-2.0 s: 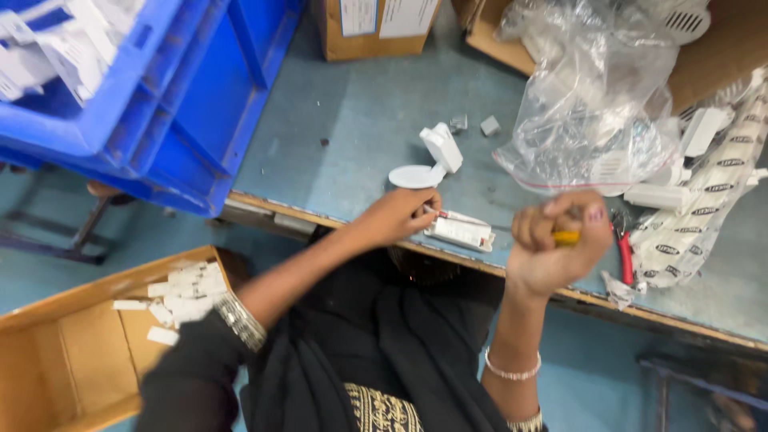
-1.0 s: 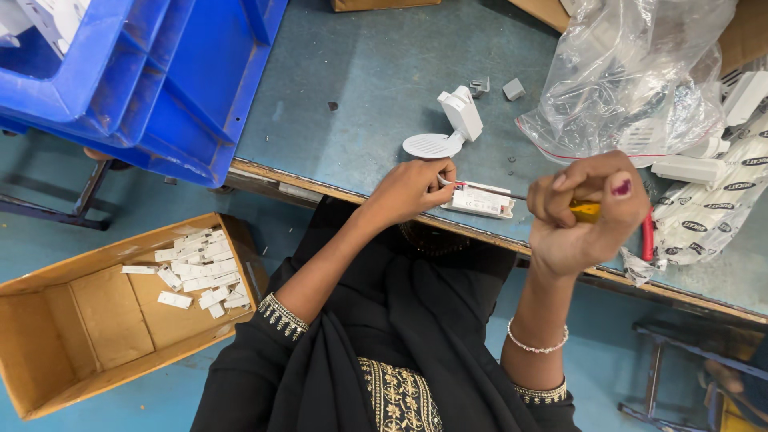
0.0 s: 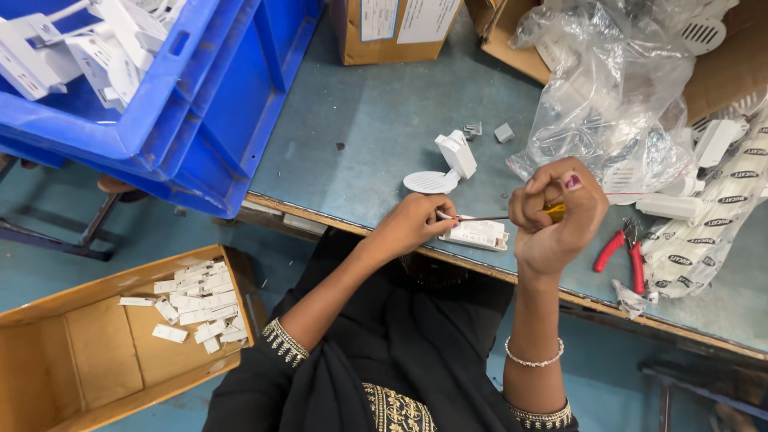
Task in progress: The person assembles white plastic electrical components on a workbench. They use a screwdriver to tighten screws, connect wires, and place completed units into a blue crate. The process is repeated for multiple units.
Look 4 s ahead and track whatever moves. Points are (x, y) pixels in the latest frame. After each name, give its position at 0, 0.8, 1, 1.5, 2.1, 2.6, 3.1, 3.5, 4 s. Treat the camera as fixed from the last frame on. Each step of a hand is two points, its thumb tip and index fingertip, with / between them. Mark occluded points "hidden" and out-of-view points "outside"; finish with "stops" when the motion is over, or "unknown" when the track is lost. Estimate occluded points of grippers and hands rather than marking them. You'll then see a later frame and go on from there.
yellow-handled screwdriver: (518, 216) (512, 214) (514, 214) (538, 229) (535, 232) (539, 233) (535, 230) (541, 234) (547, 231)
left hand: (456, 222)/(449, 217) (431, 210)/(431, 201) (446, 217)/(447, 208) (449, 218)/(446, 209) (446, 223)/(447, 215) (448, 231)/(443, 223) (448, 227)/(446, 220) stops
right hand: (581, 176)/(540, 190) (562, 170)/(527, 187) (562, 172)/(527, 187) (604, 200)/(565, 217) (601, 204)/(561, 220) (606, 205)/(562, 222) (598, 198)/(555, 216) (610, 207)/(574, 222) (614, 202)/(580, 218)

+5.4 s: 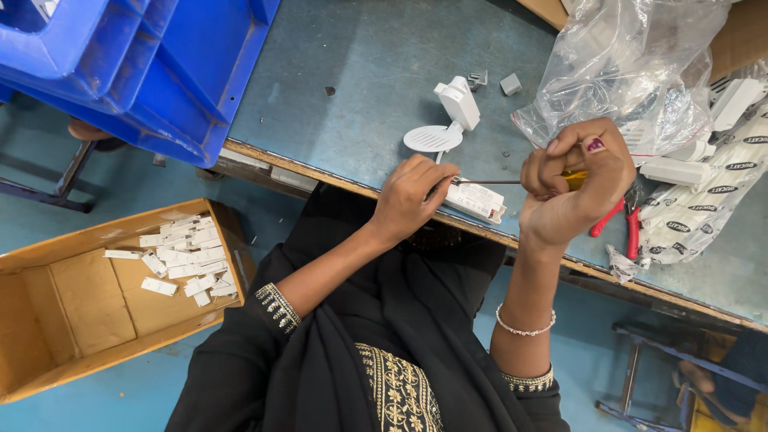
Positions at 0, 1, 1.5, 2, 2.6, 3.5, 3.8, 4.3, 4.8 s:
yellow-handled screwdriver: (534, 182) (522, 175) (523, 173) (523, 172) (514, 170) (530, 173) (582, 199) (520, 156) (517, 154)
white rectangular LED driver: (473, 199) (467, 193) (464, 192) (464, 192) (459, 190) (457, 190) (457, 191) (459, 190) (465, 178)
white track adapter with round vented plate: (450, 120) (448, 119) (447, 117) (447, 119) (444, 117) (444, 115) (442, 114) (436, 113) (428, 119)
left hand: (449, 181)/(453, 171) (440, 183)/(436, 176) (437, 180)/(442, 170) (438, 176)/(435, 172) (433, 175)/(435, 171) (434, 171)/(433, 167) (429, 174)/(432, 165) (421, 167)/(430, 155) (435, 173)/(438, 162)
right hand: (604, 143)/(562, 160) (584, 131)/(540, 143) (584, 128)/(543, 142) (585, 127)/(546, 143) (570, 122)/(533, 138) (591, 138)/(558, 149) (665, 218)/(633, 208) (527, 187)/(533, 175) (493, 112)/(496, 98)

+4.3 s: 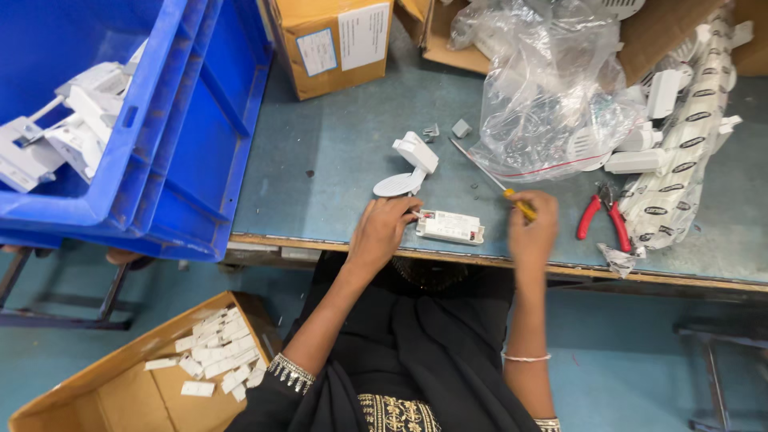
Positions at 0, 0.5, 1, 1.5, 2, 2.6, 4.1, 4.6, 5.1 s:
white rectangular LED driver: (450, 227) (452, 215) (457, 213) (456, 208) (455, 210) (448, 217) (445, 224) stops
small grey terminal cover: (431, 132) (431, 132) (431, 132) (420, 140) (426, 144) (433, 148) (436, 207) (443, 215) (456, 210)
clear plastic zip bag: (552, 110) (542, 103) (537, 101) (535, 111) stops
left hand: (410, 215)/(415, 204) (424, 218)/(424, 207) (427, 217)/(425, 209) (428, 212)/(427, 203) (426, 209)/(426, 203) (416, 212)/(418, 206) (416, 216)/(419, 210) (417, 223)/(420, 214) (438, 244)/(426, 205)
right hand: (515, 209)/(517, 196) (462, 152)/(461, 140) (457, 124)/(467, 108) (429, 136)/(425, 120) (430, 154)/(421, 136) (429, 160)/(435, 145) (442, 229)/(447, 207) (449, 236)/(449, 212) (459, 228)/(464, 207)

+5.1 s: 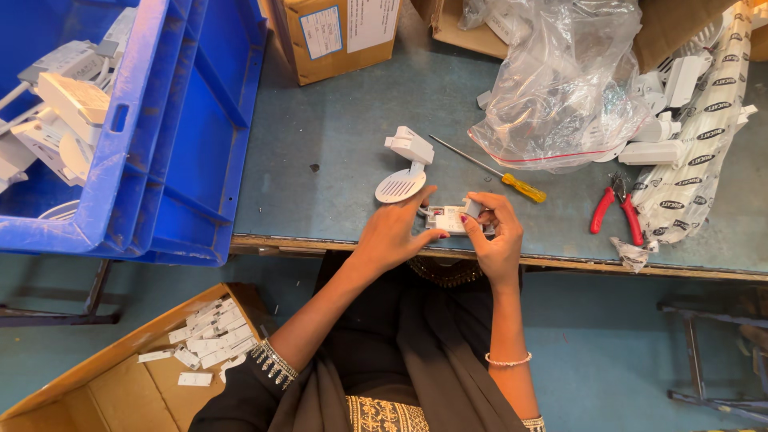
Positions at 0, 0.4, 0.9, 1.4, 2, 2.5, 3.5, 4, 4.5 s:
white track adapter with round vented plate: (407, 164) (406, 165) (405, 168) (405, 168) (408, 169) (411, 176) (422, 173) stops
small grey terminal cover: (472, 208) (487, 204) (486, 208) (455, 213) (443, 215) (442, 226) stops
left hand: (444, 236)/(431, 195) (440, 240)/(438, 206) (440, 243)/(440, 207) (437, 241)/(436, 195) (440, 241)/(437, 194) (443, 248)/(439, 199) (441, 237)/(441, 216) stops
right hand: (464, 219)/(470, 197) (482, 214)/(490, 193) (482, 220)/(491, 198) (455, 225)/(455, 201) (441, 225)/(440, 205) (444, 227)/(441, 217) (444, 239)/(450, 213) (443, 239)/(448, 219) (447, 241)/(452, 220)

